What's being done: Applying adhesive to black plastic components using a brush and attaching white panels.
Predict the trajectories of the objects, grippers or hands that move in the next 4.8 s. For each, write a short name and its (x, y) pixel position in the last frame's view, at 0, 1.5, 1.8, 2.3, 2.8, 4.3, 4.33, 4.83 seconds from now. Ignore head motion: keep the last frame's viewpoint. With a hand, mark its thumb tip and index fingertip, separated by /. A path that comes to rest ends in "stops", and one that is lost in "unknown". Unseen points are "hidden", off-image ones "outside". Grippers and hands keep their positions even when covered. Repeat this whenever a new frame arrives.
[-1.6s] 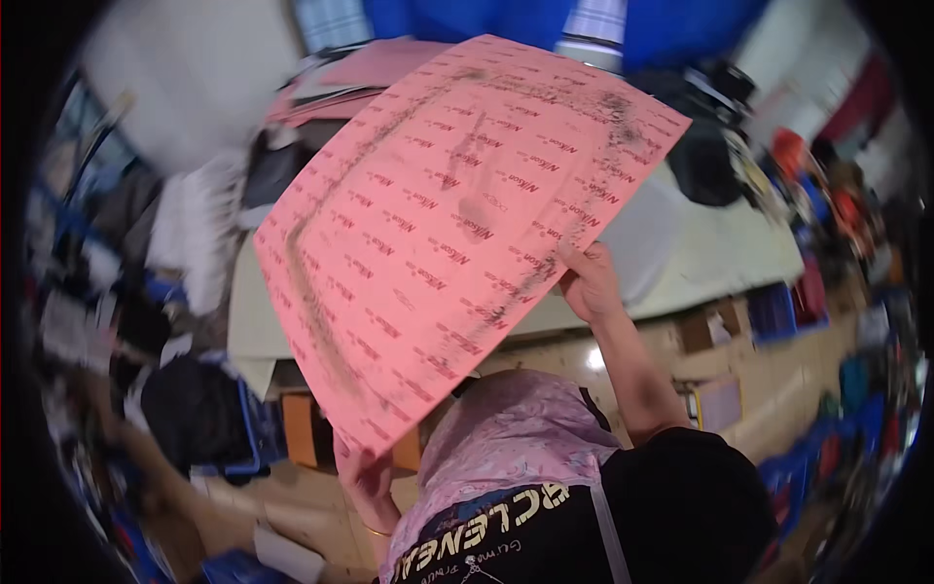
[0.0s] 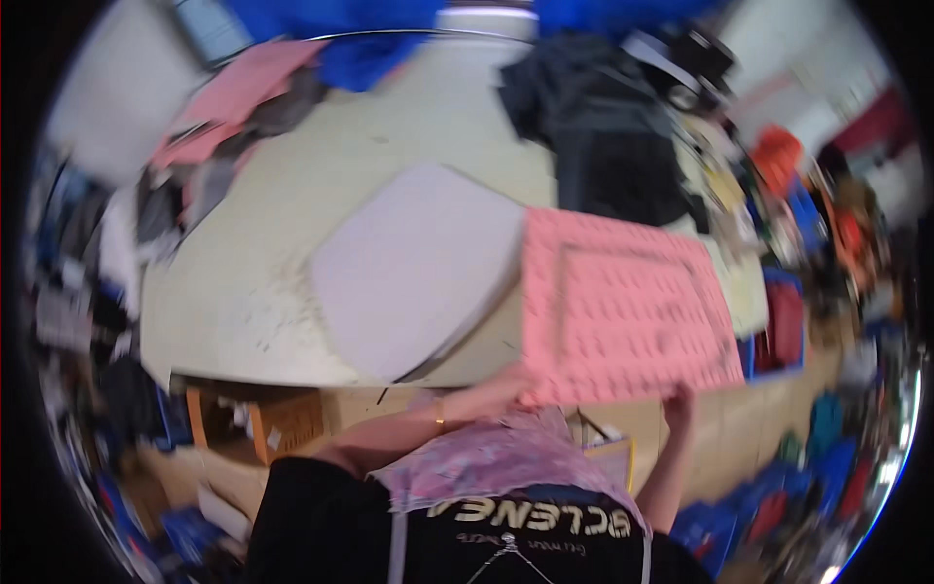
left hand: (537, 390)/(544, 391) (530, 370)/(516, 388) stops
right hand: (635, 525)/(633, 521) (543, 365)/(552, 339) (549, 355)/(560, 337) (544, 358)/(556, 337) (547, 361)/(555, 334) (552, 359)/(549, 355) (551, 358)/(549, 354) (550, 358)/(542, 350)

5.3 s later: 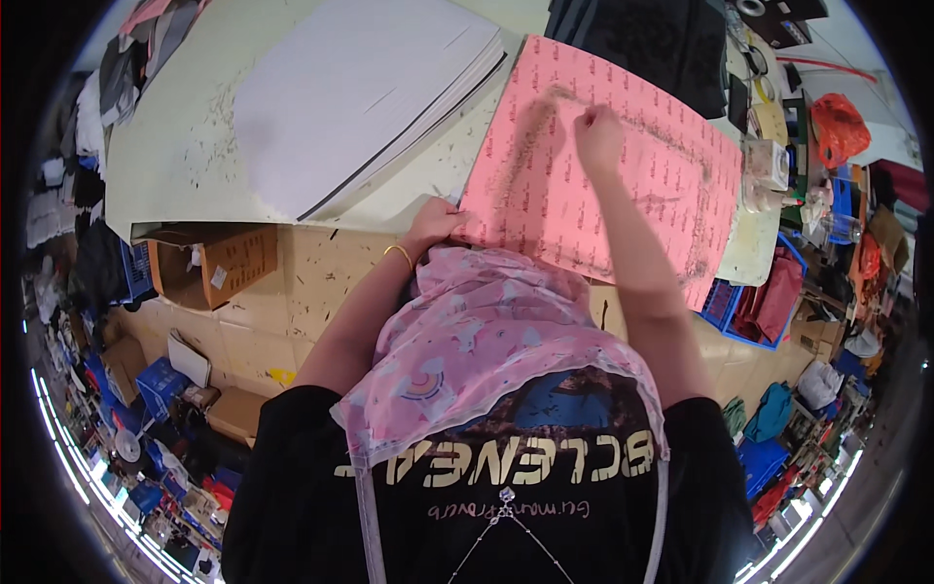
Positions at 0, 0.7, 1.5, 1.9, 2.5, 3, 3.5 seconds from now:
pink printed board: (613, 175) (605, 176) (622, 184) (652, 198) (626, 196) (623, 162) (638, 150)
left hand: (463, 223)/(444, 236) (466, 218)/(447, 235) (463, 205)/(444, 220) (470, 181)/(463, 196) (455, 200)/(451, 209) (479, 186)/(449, 174) (527, 241)/(486, 189)
right hand: (586, 118)/(585, 118) (502, 213)/(500, 204) (705, 305)/(703, 302) (731, 311)/(728, 296) (734, 288)/(732, 285) (693, 259)/(689, 268) (646, 118)/(659, 86)

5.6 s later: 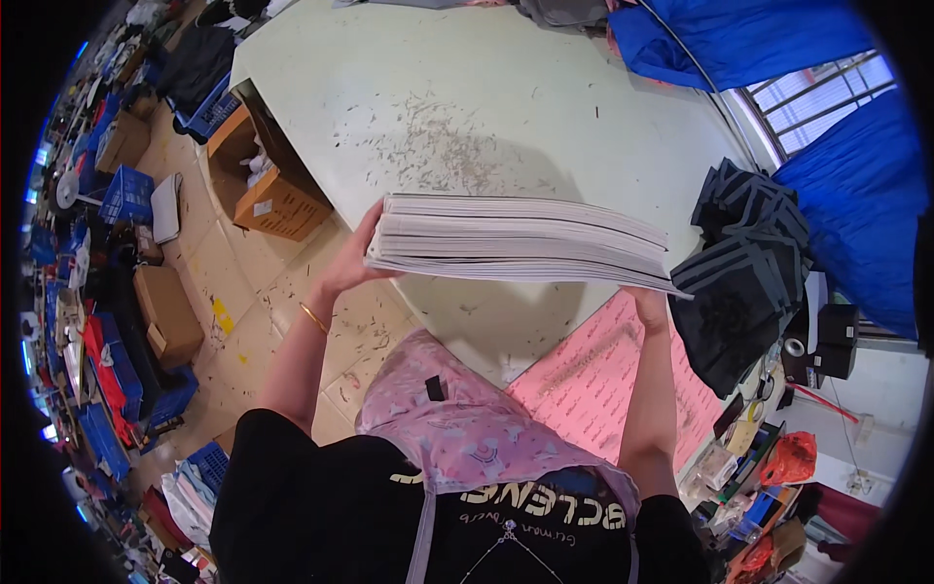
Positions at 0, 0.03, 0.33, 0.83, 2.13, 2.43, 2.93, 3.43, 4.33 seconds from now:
stack of white panels: (522, 241) (520, 238) (516, 210) (515, 199) (504, 270) (501, 209) (488, 225) (492, 230) (522, 251)
black embroidered panel: (733, 324) (733, 324) (733, 324) (733, 324) (733, 324) (733, 324) (733, 324) (733, 324) (673, 426)
left hand: (396, 275)/(389, 211) (397, 272)/(387, 201) (398, 255)/(390, 174) (398, 238)/(385, 168) (389, 272)/(384, 211) (380, 232)/(383, 205) (390, 215)/(387, 218) (385, 210)/(376, 208) (597, 376)/(610, 388)
right hand: (619, 284)/(639, 242) (616, 284)/(638, 241) (617, 263)/(639, 221) (618, 244)/(652, 206) (617, 305)/(616, 282) (626, 230)/(637, 205) (594, 252)/(597, 255) (612, 308)/(619, 309) (635, 478)/(632, 474)

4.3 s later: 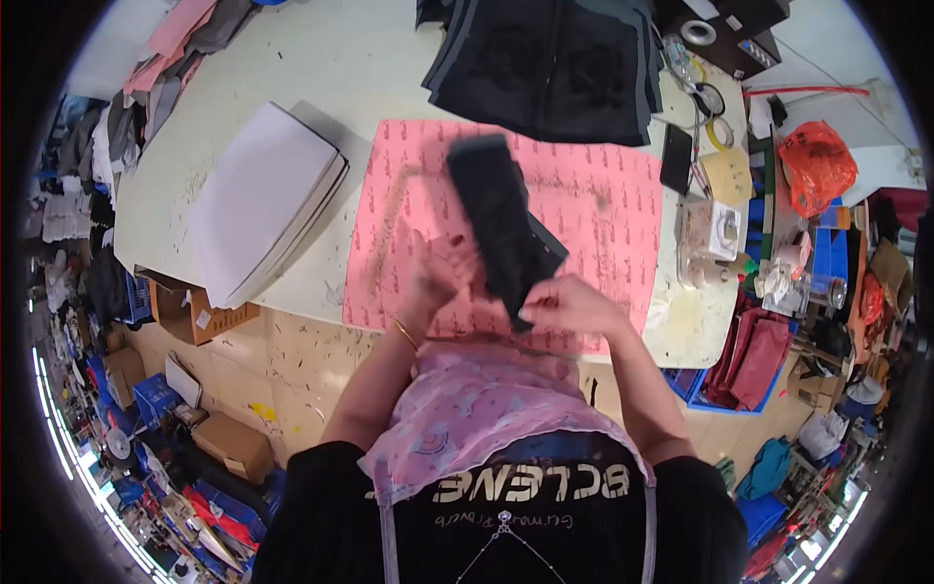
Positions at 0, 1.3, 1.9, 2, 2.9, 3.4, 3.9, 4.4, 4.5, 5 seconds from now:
black embroidered panel: (504, 226) (494, 273) (513, 270) (510, 264) (493, 258) stops
small translucent plastic cup: hidden hidden hidden hidden hidden hidden hidden (764, 302) (733, 301) (722, 277)
left hand: (432, 233)/(462, 233) (399, 251)/(424, 252) (465, 274)/(461, 282) (435, 249)/(429, 255) (445, 272)/(439, 240) (411, 282)/(398, 254) (352, 298)/(339, 298) (345, 303)/(362, 300) stops
right hand: (535, 319)/(533, 316) (573, 296)/(570, 292) (577, 292)/(579, 288) (590, 290)/(593, 286) (556, 274)/(567, 248) (648, 286)/(659, 271) (741, 260)/(721, 255) (771, 311)/(780, 305) (744, 303)/(751, 300) (713, 281)/(733, 268)

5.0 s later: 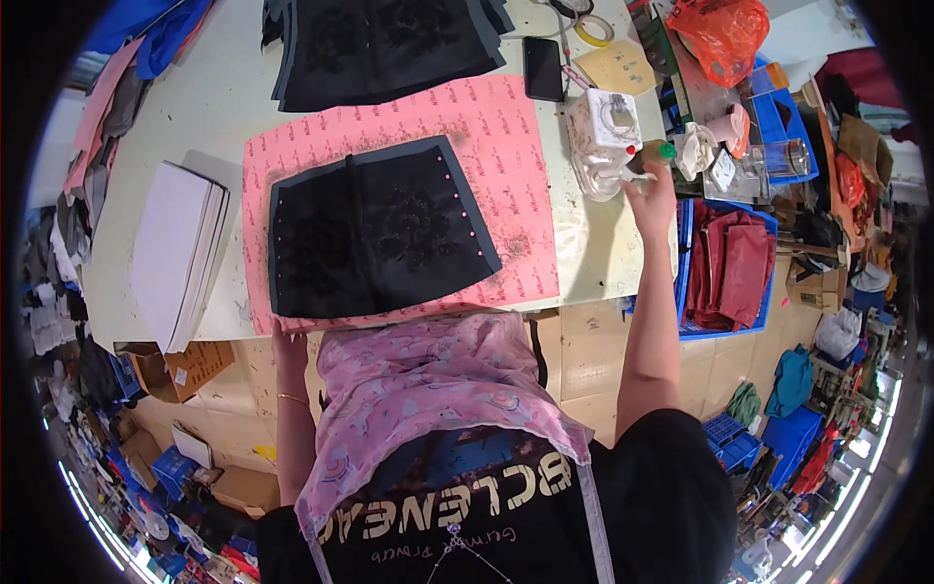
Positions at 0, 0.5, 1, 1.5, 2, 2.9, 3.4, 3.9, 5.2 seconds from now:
white glue brush with red tip: (616, 161) (609, 169) (649, 210) (638, 205) (652, 209) (251, 283) (271, 154) (457, 119) (316, 317)
left hand: (272, 321)/(286, 314) (301, 333)/(284, 304) (265, 337)/(271, 340) (262, 333)/(281, 331) (315, 307)/(299, 292) (357, 316)/(342, 283) (336, 259)/(327, 250) (326, 211)/(311, 200) (296, 280)/(314, 247)
right hand: (630, 186)/(649, 164) (610, 178)/(611, 167) (637, 208)/(643, 201) (629, 195)/(638, 200) (653, 177)/(650, 184) (273, 297)/(268, 291) (285, 160)/(289, 154) (461, 127)/(469, 121) (343, 323)/(340, 318)

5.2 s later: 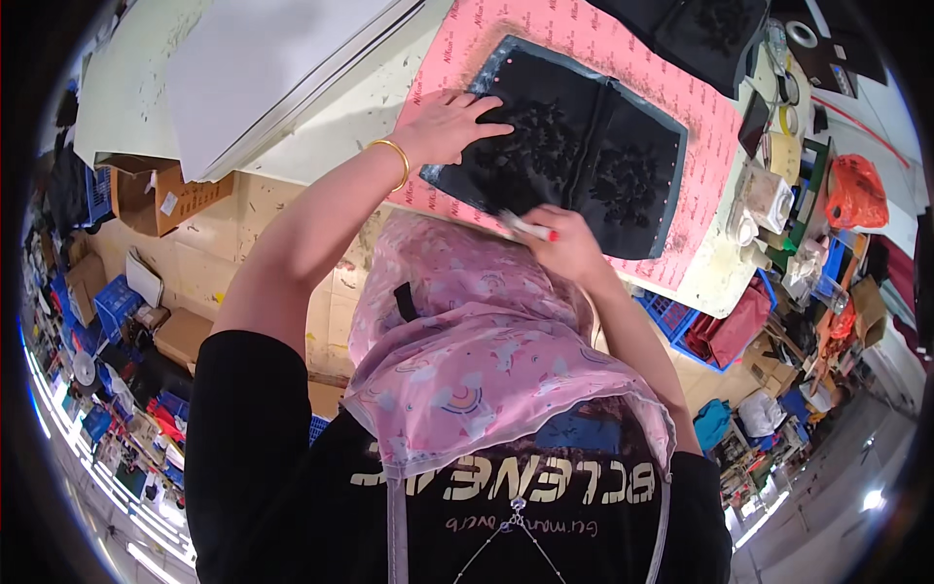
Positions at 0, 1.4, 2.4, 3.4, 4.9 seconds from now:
white glue brush with red tip: (528, 226) (656, 262) (562, 105) (552, 190) (564, 169)
left hand: (452, 149)/(506, 129) (552, 214)/(568, 207) (461, 215)/(468, 197) (458, 207)/(470, 196) (456, 209)/(465, 197)
right hand: (531, 238)/(527, 230) (654, 270)/(653, 258) (512, 141)/(513, 130) (571, 181)/(568, 172) (563, 168)/(563, 161)

